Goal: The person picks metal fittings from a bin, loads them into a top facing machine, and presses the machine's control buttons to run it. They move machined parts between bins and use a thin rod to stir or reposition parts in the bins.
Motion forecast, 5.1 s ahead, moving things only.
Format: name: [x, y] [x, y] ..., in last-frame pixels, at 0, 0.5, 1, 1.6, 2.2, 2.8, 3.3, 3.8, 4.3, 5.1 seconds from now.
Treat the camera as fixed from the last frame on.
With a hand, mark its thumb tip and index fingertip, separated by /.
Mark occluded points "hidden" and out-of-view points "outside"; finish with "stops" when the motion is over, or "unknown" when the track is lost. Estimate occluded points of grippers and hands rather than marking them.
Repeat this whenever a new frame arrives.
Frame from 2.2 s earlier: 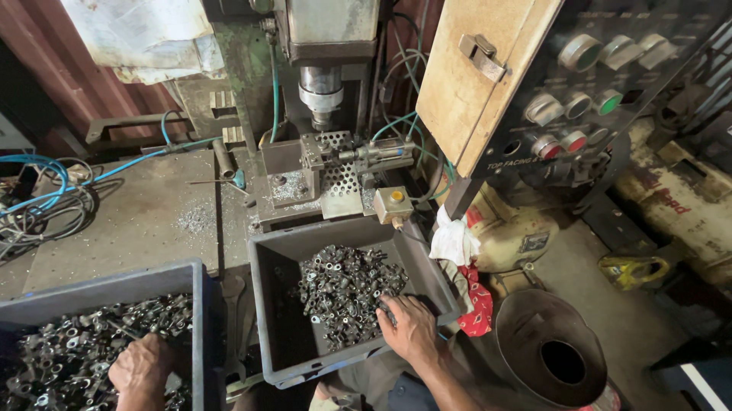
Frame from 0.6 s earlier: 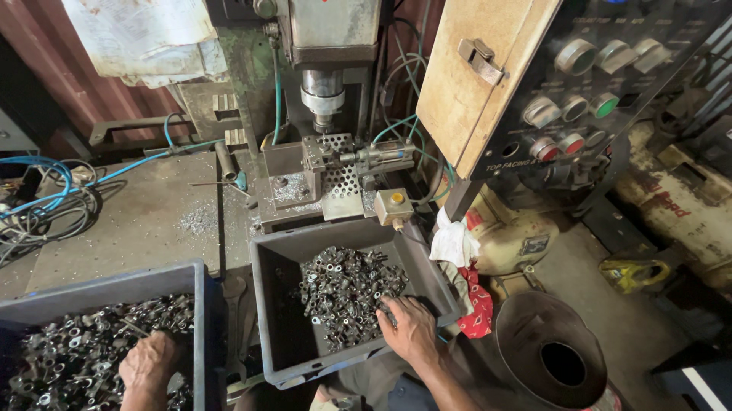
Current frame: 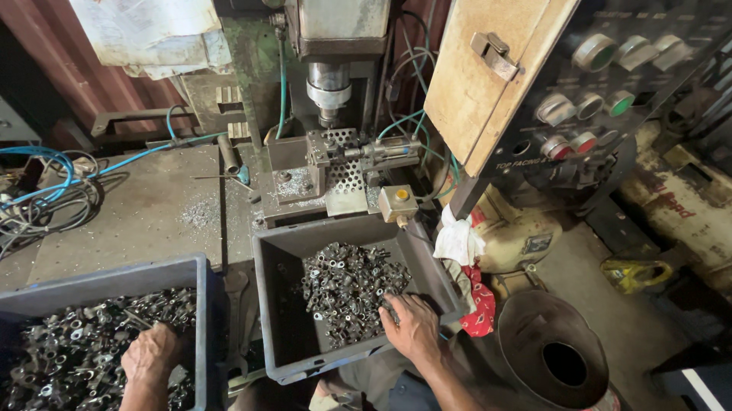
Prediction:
thin metal rod tool: [137, 320] [145, 316] [142, 316] [138, 325] [209, 291] [329, 282] [300, 261] hidden hidden [301, 247]
small metal fitting: [335, 153] [335, 153] [335, 153] [335, 153] [335, 153] [335, 153] [335, 153] [335, 153] [338, 156] [330, 222]
small metal fitting: hidden hidden hidden hidden [261, 310] [356, 300] [405, 289] [394, 290] [391, 292] [390, 296]
left hand: [170, 329]/[167, 338] [170, 323]/[168, 335] [169, 330]/[164, 338] [171, 332]/[170, 342] [266, 319]/[249, 315] [344, 332]/[342, 318] [303, 261]/[300, 254] [308, 177]/[304, 177] [313, 168]/[310, 179] [290, 258]/[285, 255]
right hand: [382, 309]/[386, 294] [382, 308]/[386, 295] [378, 312]/[383, 298] [378, 312]/[383, 298] [354, 313]/[352, 299] [361, 304]/[358, 297] [400, 300]/[407, 284] [393, 301]/[398, 289] [393, 301]/[396, 295] [396, 303]/[398, 296]

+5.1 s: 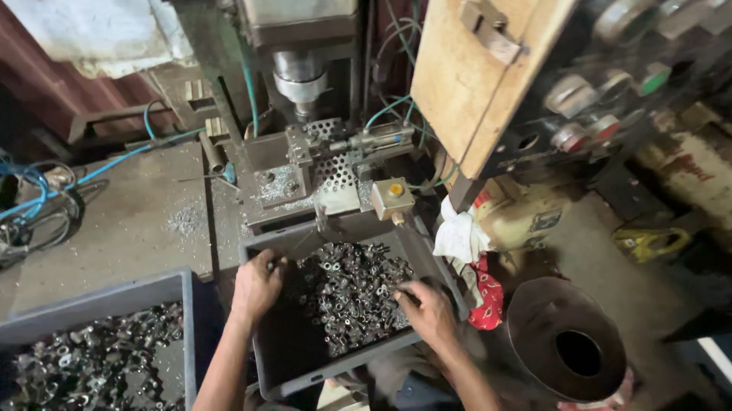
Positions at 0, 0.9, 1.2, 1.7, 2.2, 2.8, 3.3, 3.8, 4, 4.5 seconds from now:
thin metal rod tool: [294, 245] hidden hidden hidden hidden hidden [102, 310] [99, 313] [93, 316] [86, 329]
small metal fitting: [391, 292] [330, 155] [326, 153] [321, 146] stops
left hand: [283, 258]/[278, 254] [292, 269]/[291, 262] [291, 271]/[292, 259] [292, 267]/[289, 259] [288, 264]/[285, 257] [178, 284]/[174, 273] [134, 338]/[131, 344] [136, 340]/[135, 351] [138, 343]/[133, 341] [137, 337]/[128, 347]
right hand: [398, 297]/[401, 288] [339, 150]/[341, 150] [331, 148]/[332, 146] [391, 198]/[397, 182] [394, 230]/[408, 206] [391, 301]/[396, 284] stops

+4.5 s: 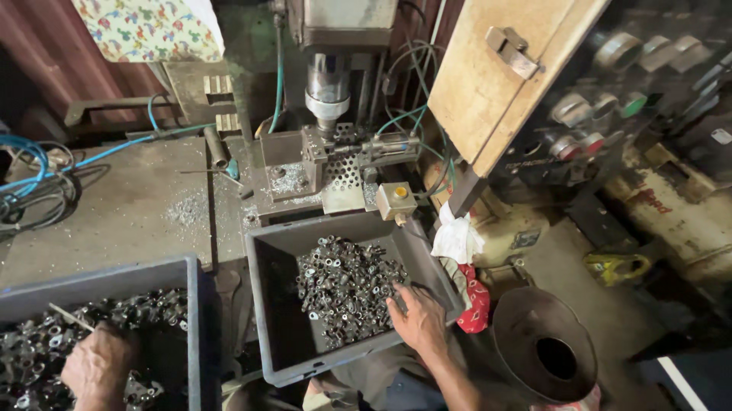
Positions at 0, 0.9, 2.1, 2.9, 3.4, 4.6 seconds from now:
thin metal rod tool: [73, 319] [180, 290] [114, 338] [108, 338] [105, 338] hidden
small metal fitting: hidden hidden hidden hidden [131, 346] [393, 296]
left hand: [126, 330]/[115, 341] [224, 317]/[207, 310] [143, 364]/[144, 367] [138, 342]/[124, 349] [120, 337]/[108, 336] [313, 220]/[307, 207]

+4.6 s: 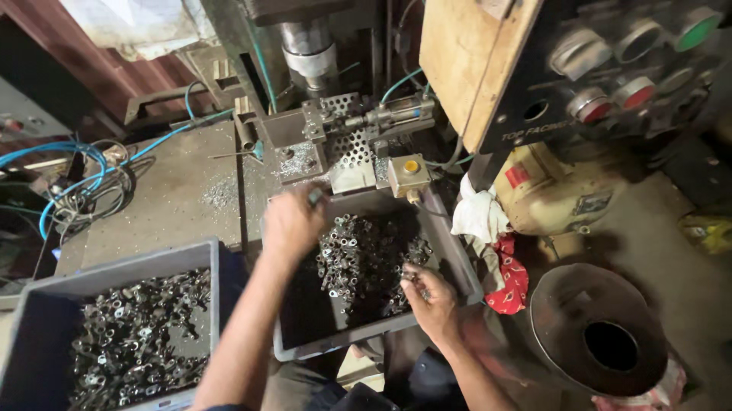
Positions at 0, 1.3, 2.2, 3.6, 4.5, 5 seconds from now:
thin metal rod tool: hidden [295, 250] hidden hidden [193, 261] [173, 265]
small metal fitting: [409, 276] [385, 251] [358, 167] [336, 121] stops
left hand: [322, 201]/[316, 188] [300, 249]/[299, 240] [306, 255]/[304, 240] [310, 248]/[307, 233] [202, 288]/[204, 287] [203, 289]/[202, 290]
right hand: [406, 283]/[408, 266] [398, 251]/[395, 248] [371, 163]/[371, 160] [406, 172]/[415, 152] [442, 262]/[450, 245] [439, 264]/[445, 249]

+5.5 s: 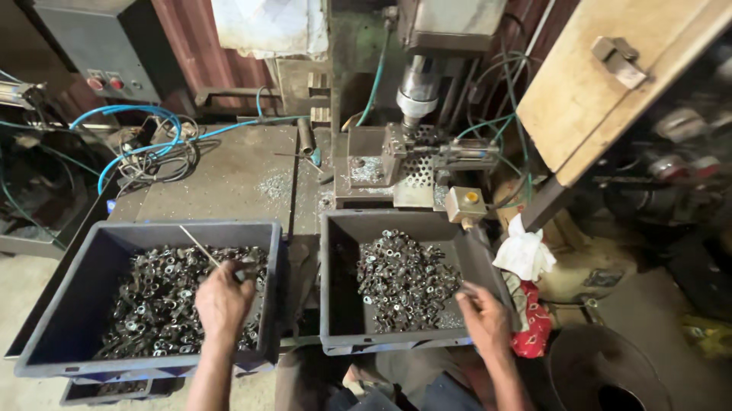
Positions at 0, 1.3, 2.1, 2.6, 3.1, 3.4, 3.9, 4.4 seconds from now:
thin metal rod tool: [202, 249] [343, 259] [383, 178] [366, 202] [352, 222] [344, 233] [354, 249] [357, 245]
small metal fitting: [413, 148] [413, 148] [413, 148] [405, 155] [401, 165] hidden hidden hidden
small metal fitting: [249, 268] [498, 277] [492, 272] [487, 278] [484, 274] [492, 272] [418, 183] [416, 166]
left hand: [251, 275]/[244, 264] [345, 310]/[350, 277] [382, 181]/[388, 170] [389, 156]/[383, 163] [403, 165]/[400, 163] [353, 233]/[352, 227] [348, 266]/[351, 252] [348, 270]/[352, 247]
right hand: [460, 296]/[466, 283] [492, 283]/[502, 273] [491, 283]/[496, 277] [490, 288]/[493, 283] [487, 284]/[490, 279] [491, 273]/[493, 269] [425, 178]/[427, 176] [426, 167]/[429, 170]

